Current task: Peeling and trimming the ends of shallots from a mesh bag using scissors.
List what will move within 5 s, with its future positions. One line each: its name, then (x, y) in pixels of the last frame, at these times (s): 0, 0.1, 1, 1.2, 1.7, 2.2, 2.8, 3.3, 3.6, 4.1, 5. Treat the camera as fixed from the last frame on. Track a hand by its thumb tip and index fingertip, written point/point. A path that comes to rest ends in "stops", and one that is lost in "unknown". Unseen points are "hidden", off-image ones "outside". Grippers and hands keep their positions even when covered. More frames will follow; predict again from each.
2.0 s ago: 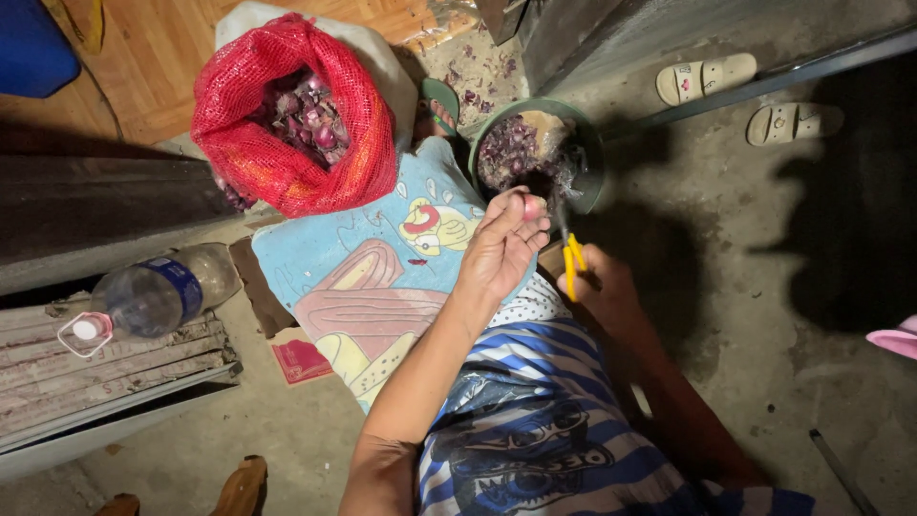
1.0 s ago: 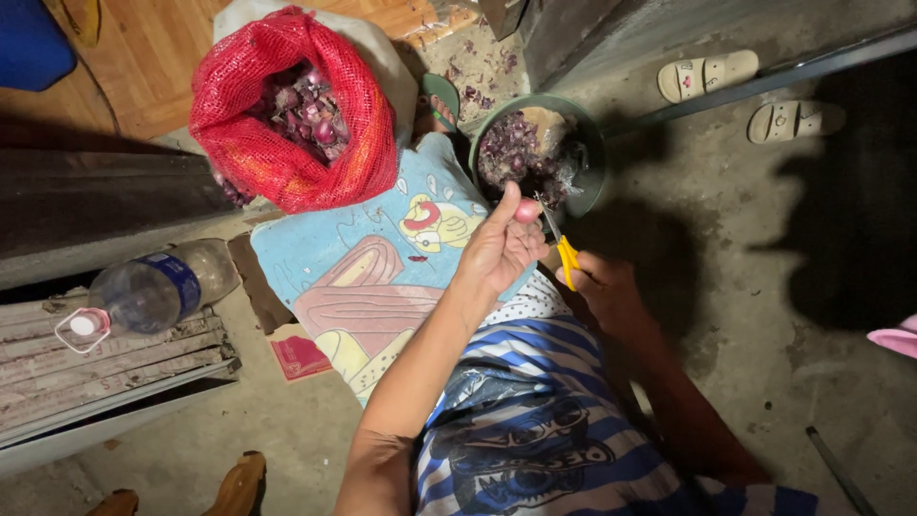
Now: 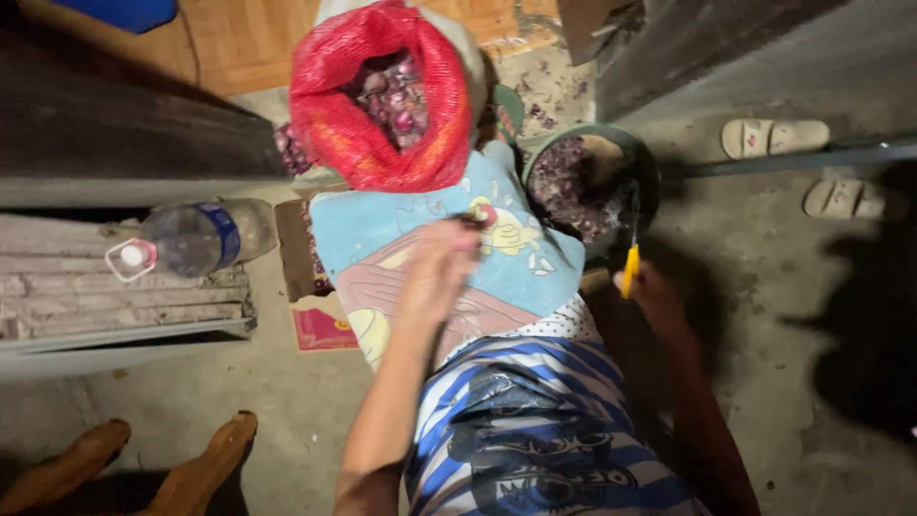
yellow-handled scissors: (633, 251) (621, 242) (598, 238) (598, 234) (561, 224) (614, 252) (628, 264) (626, 263) (635, 270) (627, 263) (626, 264)
small purple shallot: (464, 241) (375, 262) hidden hidden hidden hidden hidden hidden hidden hidden hidden
small purple shallot: hidden hidden hidden (375, 119) (525, 186) (612, 218) (620, 224) (625, 223) (616, 215) (605, 225) (614, 232)
left hand: (453, 240)/(462, 227) (374, 256)/(376, 250) (389, 125)/(382, 106) (395, 130)/(374, 109) (526, 206)/(511, 175) (614, 234)/(611, 205) (619, 243)/(621, 207) (621, 237)/(624, 195) (610, 227)/(619, 194) (602, 239)/(601, 218) (617, 252)/(614, 222)
right hand: (619, 280)/(622, 279) (615, 269)/(624, 272) (596, 268)/(607, 268) (597, 263)/(608, 264) (570, 276)/(581, 237) (599, 297)/(603, 279) (620, 303)/(618, 312) (622, 297)/(616, 307) (626, 302)/(636, 296) (613, 303)/(642, 282) (617, 303)/(637, 300)

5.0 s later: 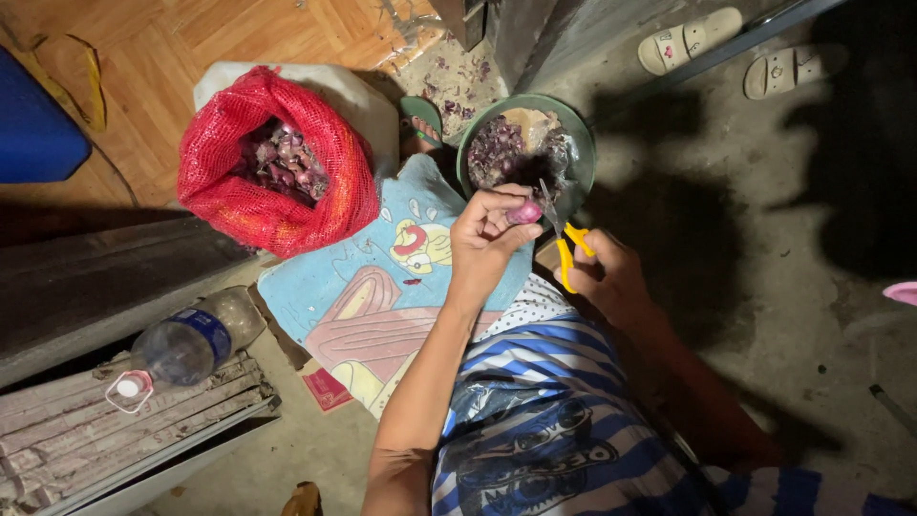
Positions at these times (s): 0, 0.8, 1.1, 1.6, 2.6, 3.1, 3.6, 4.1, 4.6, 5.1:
yellow-handled scissors: (560, 232) (558, 241) (557, 239) (555, 241) (568, 213) (530, 213) (486, 214) (448, 222) (481, 217) (522, 225)
small purple shallot: (524, 212) (513, 206) (517, 205) (513, 207) (298, 327) hidden hidden hidden hidden hidden
small purple shallot: hidden hidden hidden hidden hidden hidden (286, 178) (344, 200) (419, 203) (465, 204)
left hand: (536, 229)/(519, 204) (520, 224)/(507, 216) (524, 226)/(511, 216) (521, 225)/(503, 211) (307, 323)/(294, 315) (312, 208)/(296, 190) (304, 187)/(273, 163) (338, 213)/(335, 172) (429, 221)/(401, 190) (468, 219)/(458, 191)
right hand: (564, 274)/(582, 264) (564, 277)/(572, 280) (561, 278)/(573, 278) (567, 276)/(565, 282) (569, 240)/(568, 241) (538, 241)/(551, 241) (497, 240)/(511, 236) (468, 257)/(483, 246) (507, 258)/(522, 235) (542, 260)/(538, 258)

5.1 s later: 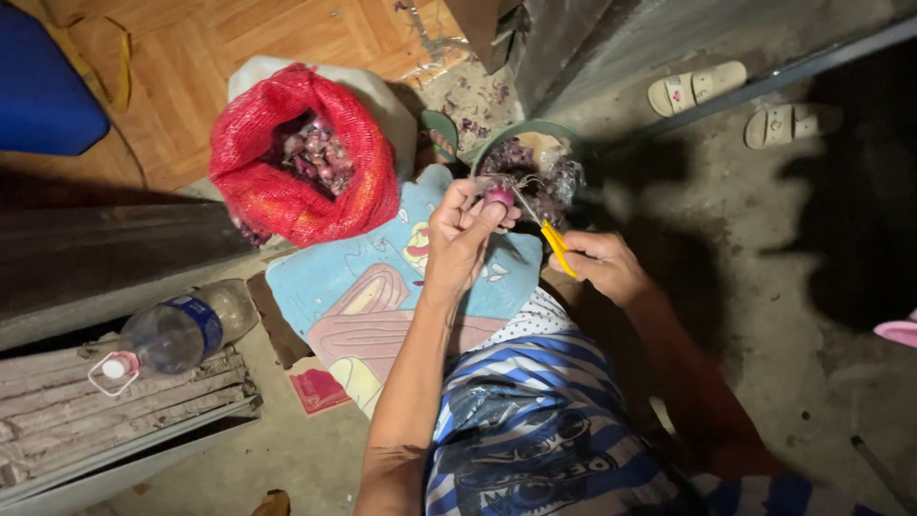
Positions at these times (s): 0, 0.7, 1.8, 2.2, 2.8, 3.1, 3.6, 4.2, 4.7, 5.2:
yellow-handled scissors: (546, 228) (566, 237) (578, 248) (579, 246) (582, 249) (580, 244) (593, 239) (595, 234) (572, 243) (579, 243)
small purple shallot: (499, 198) (537, 205) (554, 213) (555, 218) (557, 215) (558, 219) (558, 213) (546, 206) (544, 208) (545, 221)
left hand: (500, 212)/(493, 185) (535, 215)/(531, 191) (544, 211)/(551, 198) (539, 206)/(553, 198) (545, 202)/(557, 205) (547, 206)/(558, 204) (543, 201)/(554, 199) (537, 204)/(548, 183) (543, 215)/(541, 194) (552, 226)/(552, 210)
right hand: (562, 262)/(558, 261) (572, 272)/(572, 277) (584, 286)/(587, 293) (577, 287)/(593, 276) (582, 288)/(589, 290) (577, 284)/(593, 268) (593, 276)/(596, 288) (593, 268)/(591, 278) (574, 280)/(581, 273) (578, 279)/(595, 262)

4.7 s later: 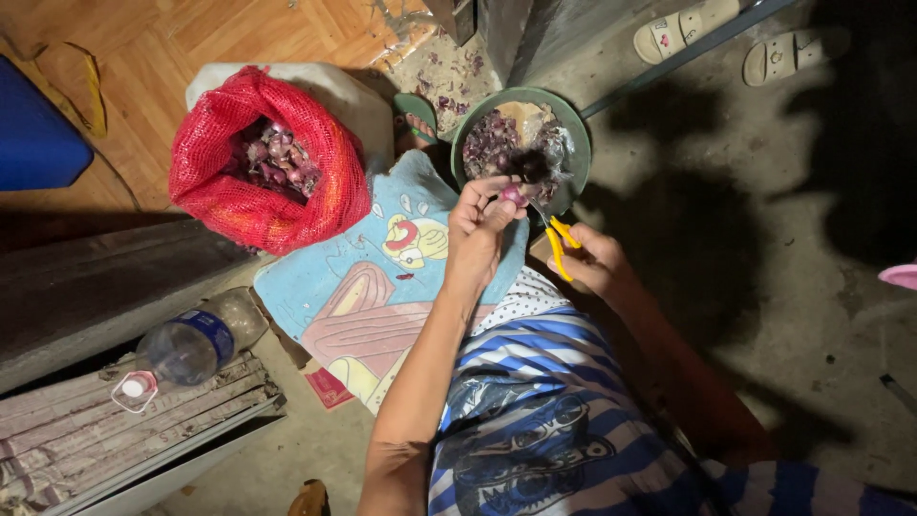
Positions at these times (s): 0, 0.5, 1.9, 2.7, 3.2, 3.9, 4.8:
yellow-handled scissors: (550, 225) (553, 226) (582, 181) (413, 173) (237, 144) (274, 112) (252, 111)
small purple shallot: (512, 195) (514, 208) (356, 288) hidden hidden hidden hidden
red mesh bag of shallots: (268, 159) (268, 159) (268, 159) (284, 175) (264, 194) (289, 179) (267, 178)
left hand: (511, 202)/(507, 180) (521, 212)/(520, 195) (365, 277)/(361, 268) (268, 212)/(220, 230) (241, 258)/(221, 247) (226, 229)/(224, 225) (180, 238)/(165, 224)
right hand: (556, 263)/(563, 254) (555, 264)/(572, 243) (585, 213)/(586, 209) (431, 200)/(435, 182) (269, 169)/(262, 124) (299, 145)/(290, 103) (283, 141)/(276, 100)

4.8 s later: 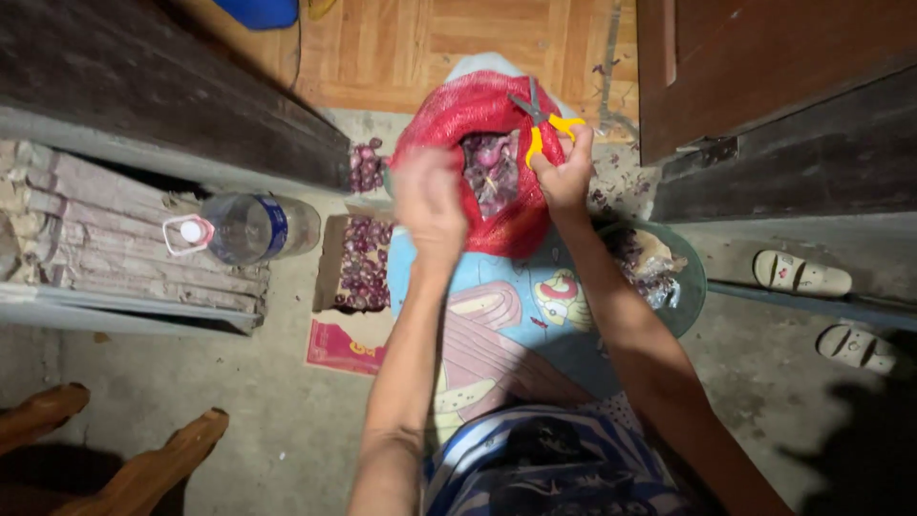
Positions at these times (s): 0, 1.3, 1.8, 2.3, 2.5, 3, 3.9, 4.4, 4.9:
yellow-handled scissors: (537, 118) (606, 246) (702, 344) (722, 373) (734, 397) (739, 401) (723, 392) (729, 396) (753, 407)
small purple shallot: hidden (550, 202) (680, 298) (706, 333) (710, 346) (722, 353) (719, 355) (721, 353) (715, 360)
left hand: (430, 173)/(429, 153) (539, 205)/(539, 177) (663, 290)/(675, 268) (701, 326)/(720, 311) (703, 333)/(719, 327) (715, 347)/(730, 339) (718, 353)/(726, 341) (717, 356)/(724, 338) (716, 348)/(727, 343)
right hand: (535, 155)/(564, 126) (611, 279)/(632, 271) (688, 383)/(729, 359) (712, 412)/(702, 399) (723, 426)/(732, 425) (728, 446)/(754, 448) (716, 429)/(705, 426) (717, 426)/(710, 424) (743, 449)/(771, 453)

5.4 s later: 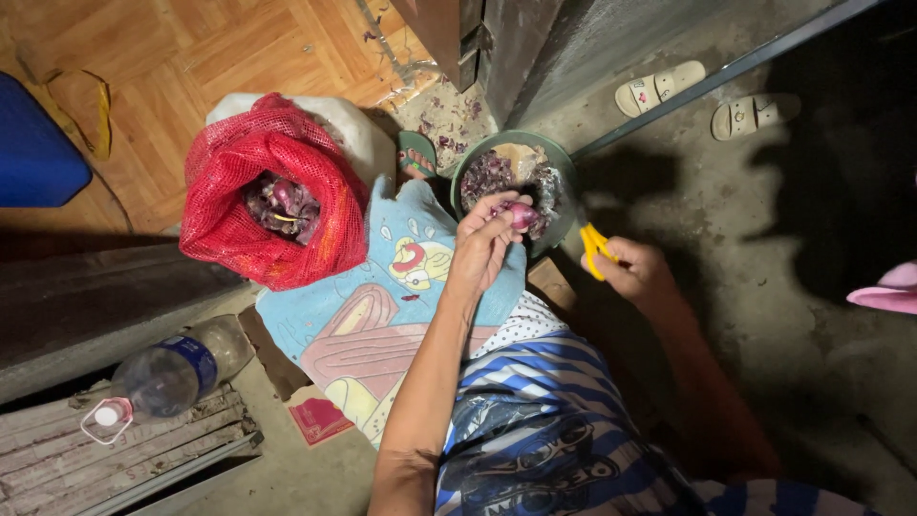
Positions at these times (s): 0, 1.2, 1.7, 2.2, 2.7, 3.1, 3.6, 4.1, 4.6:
yellow-handled scissors: (586, 229) (574, 223) (555, 232) (533, 238) (542, 235) (551, 239) (555, 245) (558, 239) (557, 237)
small purple shallot: (519, 216) (500, 215) (468, 206) (489, 213) (506, 217) (513, 217) stops
left hand: (507, 214)/(514, 195) (512, 232)/(500, 201) (482, 213)/(475, 204) (481, 216)/(489, 203) (509, 228)/(488, 190) (515, 227)/(497, 190) (523, 229)/(501, 189) stops
right hand: (591, 262)/(603, 269) (583, 253)/(585, 256) (569, 269)/(575, 248) (548, 277)/(560, 253) (551, 273)/(572, 263) (561, 270)/(565, 275) (563, 282)/(570, 277) (573, 267)/(575, 277) (565, 265)/(573, 274)

